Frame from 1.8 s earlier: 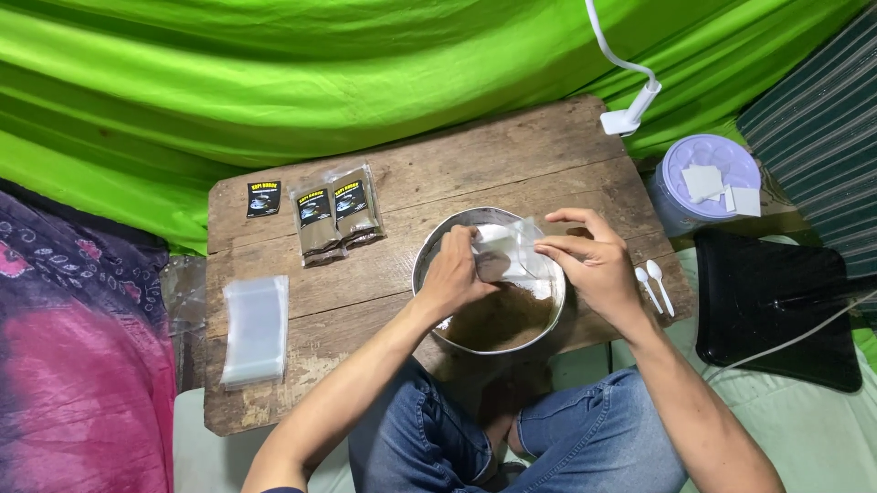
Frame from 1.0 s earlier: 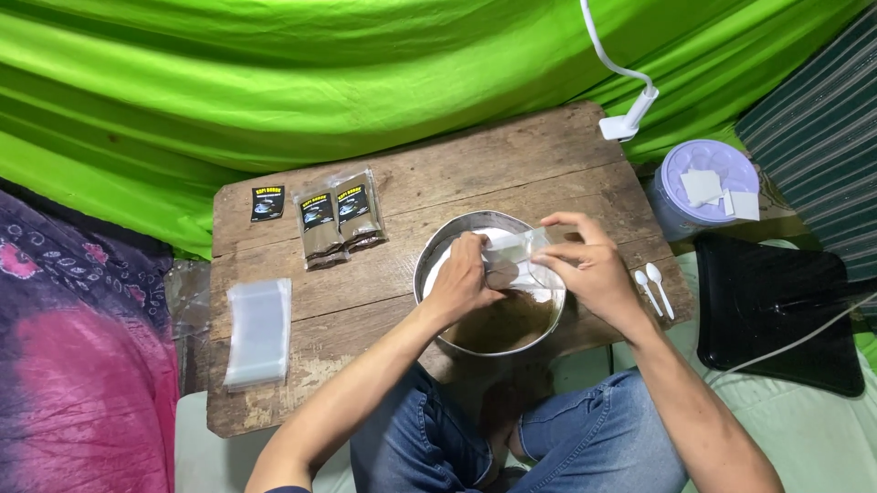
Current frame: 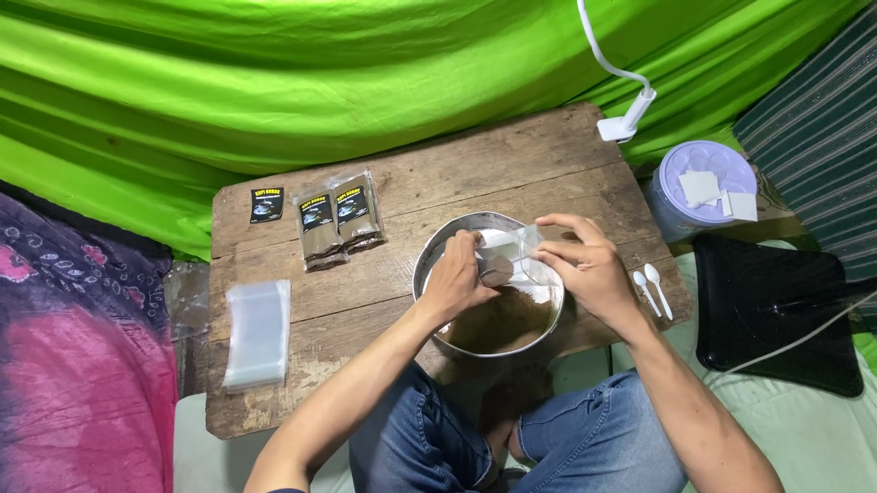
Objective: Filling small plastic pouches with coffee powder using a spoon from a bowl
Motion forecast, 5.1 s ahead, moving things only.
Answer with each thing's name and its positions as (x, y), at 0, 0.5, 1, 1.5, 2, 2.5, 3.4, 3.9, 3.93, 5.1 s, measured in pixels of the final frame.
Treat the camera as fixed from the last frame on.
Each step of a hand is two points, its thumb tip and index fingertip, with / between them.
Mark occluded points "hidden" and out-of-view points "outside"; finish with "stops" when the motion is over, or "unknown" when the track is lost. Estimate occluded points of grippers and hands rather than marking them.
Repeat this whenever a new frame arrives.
right hand: (534, 255)/(531, 250) (530, 254)/(527, 247) (531, 255)/(527, 250) (521, 263)/(518, 258) (527, 257)/(524, 254) (525, 258)/(521, 254) (519, 268)/(512, 259) (527, 254)/(524, 247) stops

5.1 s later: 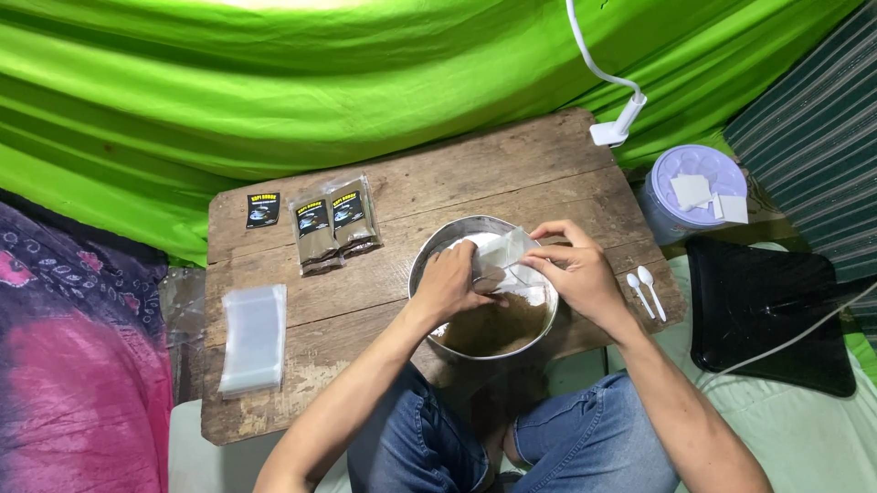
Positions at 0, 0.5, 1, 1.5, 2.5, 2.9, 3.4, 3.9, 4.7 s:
left hand: (493, 306)/(476, 252) (495, 309)/(483, 257) (484, 301)/(476, 249) (484, 301)/(480, 243) (501, 304)/(497, 243) stops
right hand: (525, 262)/(521, 255) (522, 273)/(515, 263) (528, 261)/(526, 254) (524, 269)/(521, 263) (517, 279)/(516, 272) (525, 268)/(521, 263) (520, 274)/(518, 267) (518, 276)/(514, 267) (519, 263)/(517, 259)

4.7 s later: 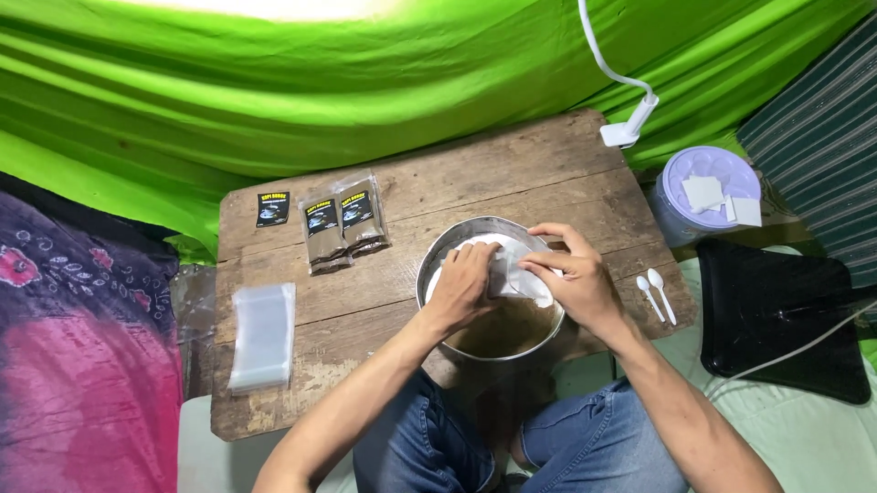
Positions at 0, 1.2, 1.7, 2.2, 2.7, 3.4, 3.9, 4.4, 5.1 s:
clear plastic pouch: (513, 267) (509, 263) (497, 259) (461, 247) (460, 254) (459, 253) (460, 253) (448, 248) (463, 251)
small metal spoon: hidden hidden (519, 253) (531, 288) (532, 308) (524, 311) (523, 304) (531, 286) (562, 233)
left hand: (497, 309)/(499, 242) (496, 301)/(499, 235) (492, 295)/(484, 223) (491, 272)/(462, 212) (501, 282)/(460, 215) (496, 268)/(459, 220) (502, 270)/(469, 226) (493, 264)/(450, 221) (491, 263)/(464, 232)
right hand: (523, 266)/(521, 262) (527, 259)/(522, 261) (543, 255)/(543, 254) (535, 279)/(533, 273) (542, 304)/(534, 299) (533, 304)/(526, 298) (530, 303)/(526, 297) (543, 271)/(538, 261) (595, 209)/(597, 199)

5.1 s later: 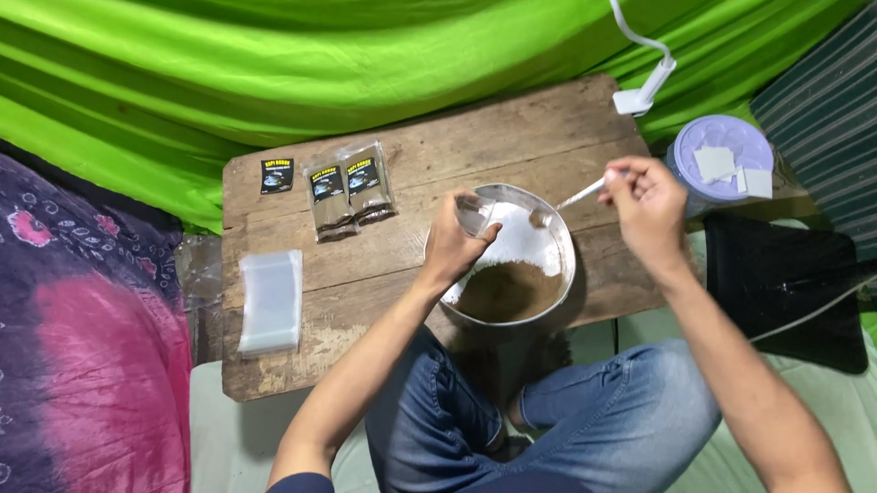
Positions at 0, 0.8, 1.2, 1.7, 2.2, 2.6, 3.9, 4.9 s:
clear plastic pouch: (474, 216) (493, 222) (466, 220) (469, 219) (480, 218) (487, 226) stops
small metal spoon: (575, 197) (533, 202) (539, 246) (533, 266) (520, 282) (529, 273) (538, 282) (539, 279)
left hand: (502, 229)/(474, 198) (530, 241)/(502, 197) (495, 220)/(477, 190) (499, 223)/(478, 189) (523, 241)/(478, 185) (513, 240)/(498, 200) (513, 239)/(499, 198) (515, 242)/(490, 195)
right hand: (611, 171)/(613, 161) (568, 194)/(569, 191) (562, 230)/(557, 224) (547, 253)/(537, 249) (533, 275)/(527, 269) (547, 264)/(541, 256) (549, 274)/(544, 272) (552, 269)/(544, 267)

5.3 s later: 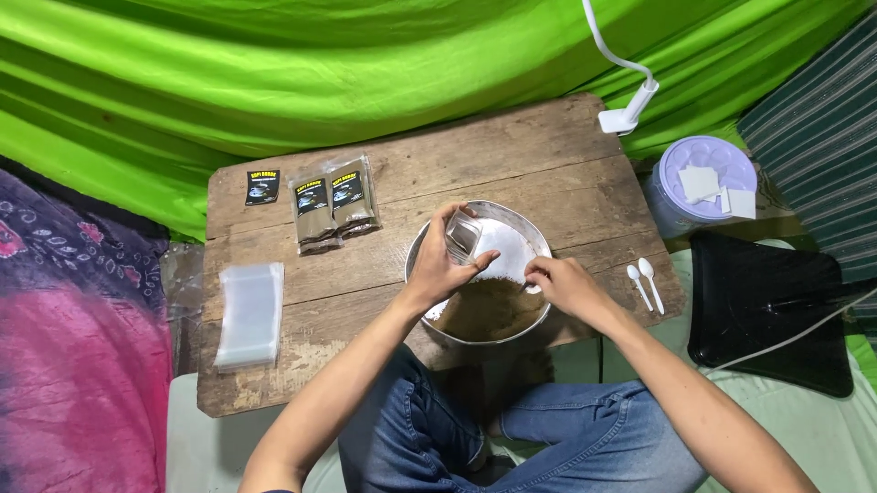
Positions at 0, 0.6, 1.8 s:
small metal spoon: (519, 292) (491, 312) (505, 304)
right hand: (533, 280)/(525, 279) (511, 299)/(500, 294) (529, 301)/(522, 296)

